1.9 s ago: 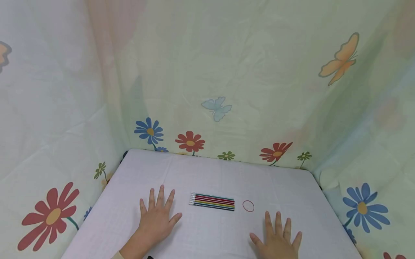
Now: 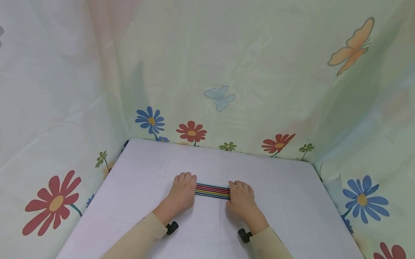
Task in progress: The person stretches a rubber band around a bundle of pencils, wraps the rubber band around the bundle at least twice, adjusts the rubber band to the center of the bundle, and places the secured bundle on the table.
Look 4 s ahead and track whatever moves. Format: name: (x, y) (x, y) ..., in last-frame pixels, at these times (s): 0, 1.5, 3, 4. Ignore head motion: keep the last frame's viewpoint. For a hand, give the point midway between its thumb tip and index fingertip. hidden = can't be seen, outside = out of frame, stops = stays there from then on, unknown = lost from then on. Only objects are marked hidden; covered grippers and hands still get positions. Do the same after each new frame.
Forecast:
left hand: (202, 184) (210, 187) (213, 187) (214, 186)

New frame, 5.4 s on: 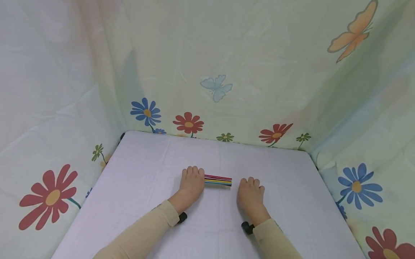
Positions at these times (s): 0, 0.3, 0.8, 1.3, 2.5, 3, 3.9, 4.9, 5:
red rubber band: hidden hidden (242, 184) (246, 182) (247, 184) (244, 184) (236, 181) (229, 181) (229, 181)
right hand: (253, 189) (253, 189) (252, 185) (257, 180) (260, 178) (255, 180) (239, 178) (234, 185) (235, 185)

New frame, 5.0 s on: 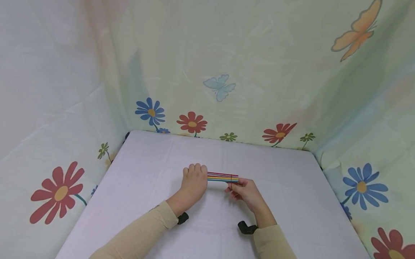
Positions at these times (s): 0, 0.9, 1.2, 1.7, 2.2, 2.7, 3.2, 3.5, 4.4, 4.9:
bundle of colored pencils: (215, 177) (211, 167) (213, 167) (214, 167) (213, 168) (213, 169) (212, 172) (213, 172) (211, 170) (212, 169)
red rubber band: (231, 181) (228, 172) (227, 174) (231, 173) (231, 174) (232, 174) (231, 175) (229, 176) (228, 173) (228, 171)
left hand: (212, 178) (210, 169) stops
right hand: (237, 184) (232, 180) (235, 179) (249, 174) (250, 174) (247, 171) (239, 171) (235, 174) (240, 175) (237, 178)

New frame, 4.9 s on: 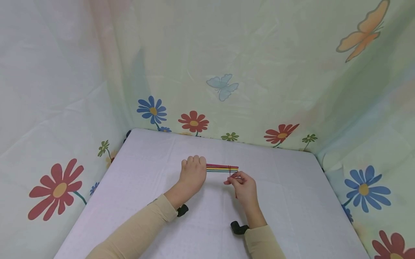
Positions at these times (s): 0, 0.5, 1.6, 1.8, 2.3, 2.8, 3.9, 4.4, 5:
red rubber band: (230, 171) (229, 171) (232, 167) (232, 169) (231, 172) (231, 175) (233, 179) (234, 177) (232, 175)
right hand: (238, 178) (232, 181) (248, 173) (247, 172) (251, 174) (247, 174) (238, 173) (242, 167) (237, 172)

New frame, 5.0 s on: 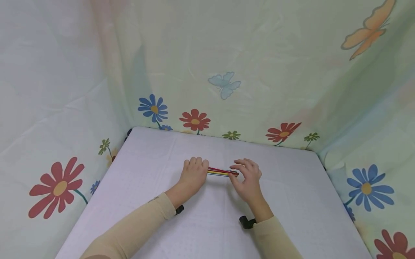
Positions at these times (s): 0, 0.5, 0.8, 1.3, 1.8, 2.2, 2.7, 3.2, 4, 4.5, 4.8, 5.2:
red rubber band: (233, 174) (231, 174) (231, 175) (228, 177) (230, 177) (226, 176) (225, 174) (223, 175) (222, 175) (222, 178) stops
right hand: (239, 171) (240, 175) (239, 176) (234, 177) (239, 178) (231, 177) (235, 176) (231, 176) (232, 177) (230, 179) stops

